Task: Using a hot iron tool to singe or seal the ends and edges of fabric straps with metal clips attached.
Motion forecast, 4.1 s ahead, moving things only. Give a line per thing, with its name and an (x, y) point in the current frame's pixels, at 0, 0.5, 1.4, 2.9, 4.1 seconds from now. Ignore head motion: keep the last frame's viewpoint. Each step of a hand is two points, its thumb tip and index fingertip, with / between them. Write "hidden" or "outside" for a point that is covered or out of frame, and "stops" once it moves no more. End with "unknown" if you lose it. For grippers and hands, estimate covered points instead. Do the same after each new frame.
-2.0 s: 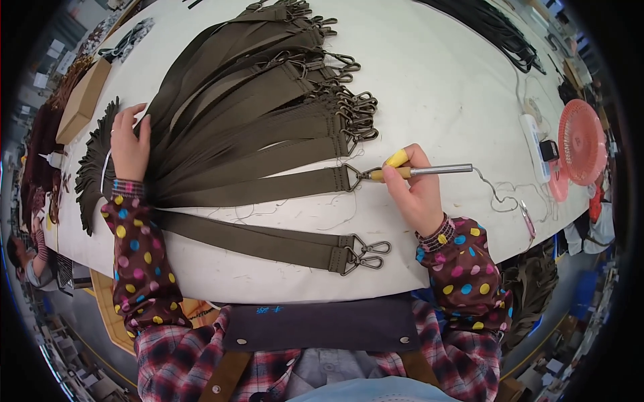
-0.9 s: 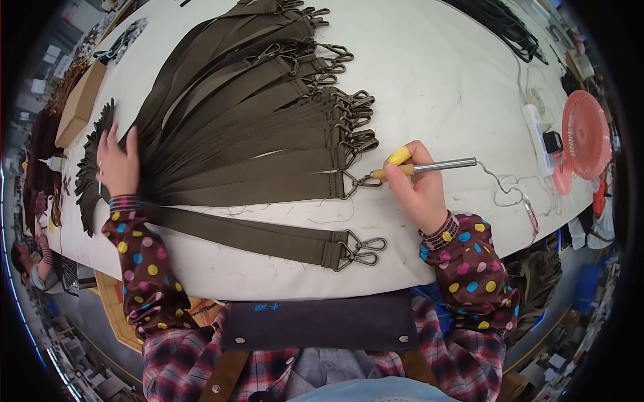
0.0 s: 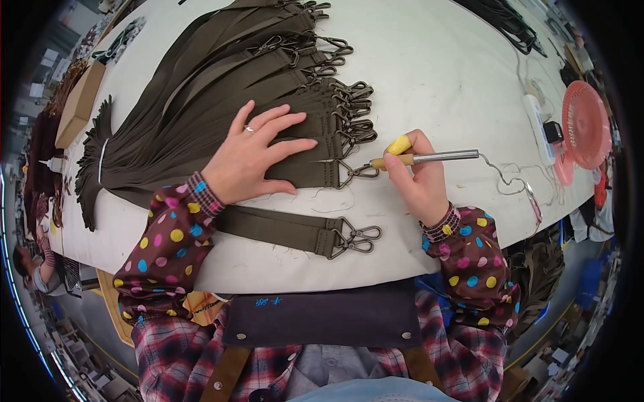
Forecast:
hot iron tool with wooden grip: (423, 158) (427, 152) (404, 162) stops
olive strap with metal clip: (318, 175) (325, 160) (336, 169) stops
left hand: (292, 183)/(307, 147) (318, 175)/(331, 146) (335, 162)/(325, 157) (331, 150)/(323, 152) (332, 176)/(337, 167)
right hand: (384, 156)/(393, 154) (387, 148)/(397, 146) (363, 168)/(374, 161) (358, 170)/(370, 163) (359, 172)/(370, 163)

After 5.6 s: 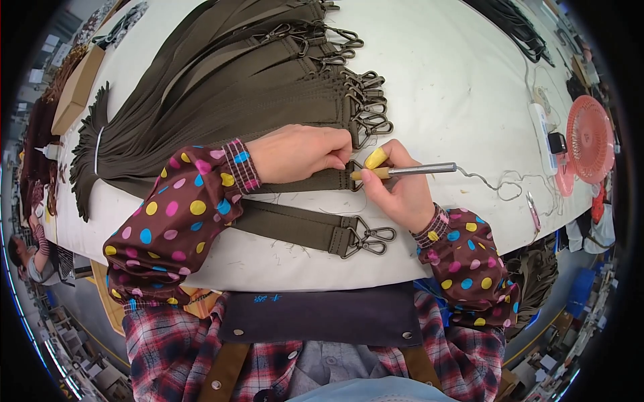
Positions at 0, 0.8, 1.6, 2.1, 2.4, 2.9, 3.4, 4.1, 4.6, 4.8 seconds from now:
hot iron tool with wooden grip: (404, 171) (403, 165) (404, 159) (410, 163) (431, 153) (396, 170) (393, 169) (422, 154) (430, 169) (428, 175)
left hand: (343, 170)/(339, 161) (339, 161)/(332, 150) (331, 155)/(324, 152) (327, 167)/(328, 158) (326, 164)/(321, 157) (330, 166)/(325, 158) (331, 166)/(325, 158) (334, 165)/(330, 151) (316, 187)/(305, 164) (313, 179)/(308, 161)
right hand: (360, 173)/(373, 164) (361, 166)/(375, 156) (360, 160)/(372, 155) (366, 161)/(379, 158) (396, 139)/(405, 138) (352, 171)/(365, 161) (351, 171)/(365, 161) (383, 149)/(393, 147) (391, 161)/(401, 158) (386, 168)/(397, 163)

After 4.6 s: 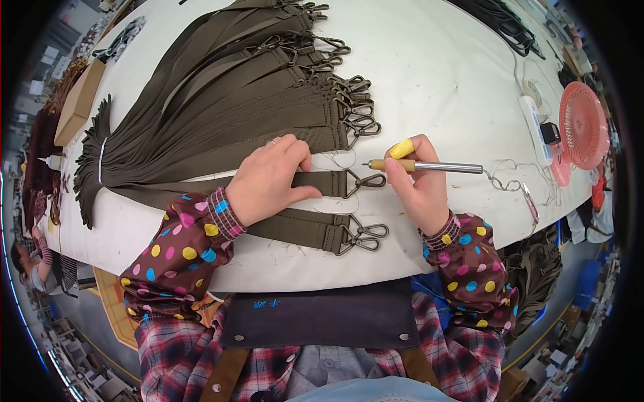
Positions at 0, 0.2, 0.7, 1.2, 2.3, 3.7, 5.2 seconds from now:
hot iron tool with wooden grip: (423, 166) (421, 172) (393, 176) (388, 182) (394, 178) (400, 163) (391, 168)
left hand: (314, 191)/(303, 168) (312, 183)/(306, 165) (325, 188)/(317, 180) (328, 180)/(316, 177) (334, 185)/(334, 175) (332, 174)/(328, 163) (329, 161)/(323, 157)
right hand: (385, 160)/(395, 158) (380, 168)/(390, 163) (352, 182)/(362, 173) (348, 188)/(361, 178) (354, 185)/(366, 177) (357, 164)/(368, 159) (350, 170)/(363, 164)

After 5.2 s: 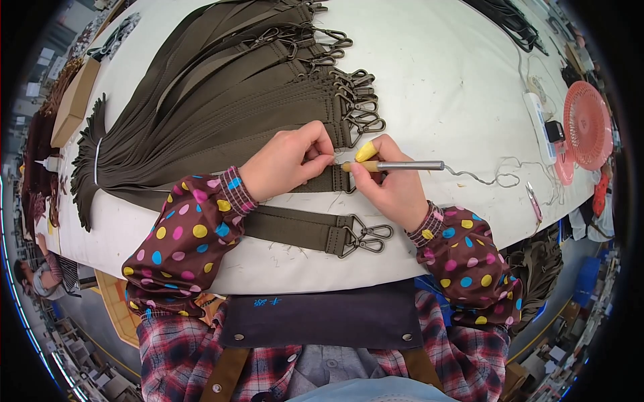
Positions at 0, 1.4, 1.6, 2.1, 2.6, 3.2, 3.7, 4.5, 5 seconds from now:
hot iron tool with wooden grip: (393, 166) (391, 166) (391, 166) (390, 164) (406, 166) (395, 168) (405, 166) (427, 159) (418, 154)
olive strap with metal clip: (328, 180) (328, 180) (328, 180) (327, 178) (328, 181) (329, 182) (334, 181) (311, 232) (311, 232)
olive strap with metal clip: (337, 134) (337, 134) (337, 134) (337, 134) (337, 134) (337, 134) (337, 134) (337, 154) (331, 153)
left hand: (329, 158)/(323, 154) (332, 154)/(321, 149) (332, 155)/(322, 149) (330, 154)/(320, 147) (339, 158)/(332, 152) (335, 152)/(327, 152) (343, 174)/(331, 152) (324, 182)/(329, 159) (343, 170)/(338, 158)
right hand: (351, 168)/(365, 161) (350, 168)/(363, 160) (350, 167)/(363, 161) (349, 167)/(362, 161) (363, 165)/(374, 160) (353, 170)/(366, 162) (364, 163)/(377, 158) (386, 151)/(398, 149) (374, 153)/(385, 150)

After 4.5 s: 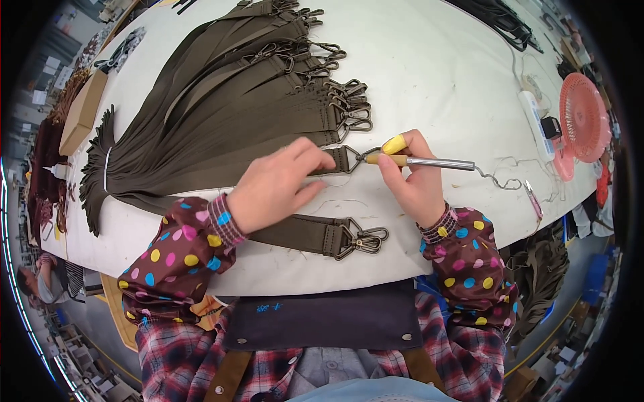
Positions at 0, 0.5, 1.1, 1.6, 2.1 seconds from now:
hot iron tool with wooden grip: (419, 162) (410, 158) (393, 160) (391, 161) (397, 168)
olive strap with metal clip: (334, 161) (329, 161) (332, 161) (333, 161) (330, 176)
left hand: (322, 187)/(326, 166) (340, 176)/(336, 165) (333, 167)/(325, 163) (332, 166)/(325, 162) (325, 176)/(333, 162)
right hand: (379, 155)/(391, 154) (368, 158)/(379, 155) (355, 166)/(365, 160) (353, 168)/(365, 161) (358, 174)/(368, 167)

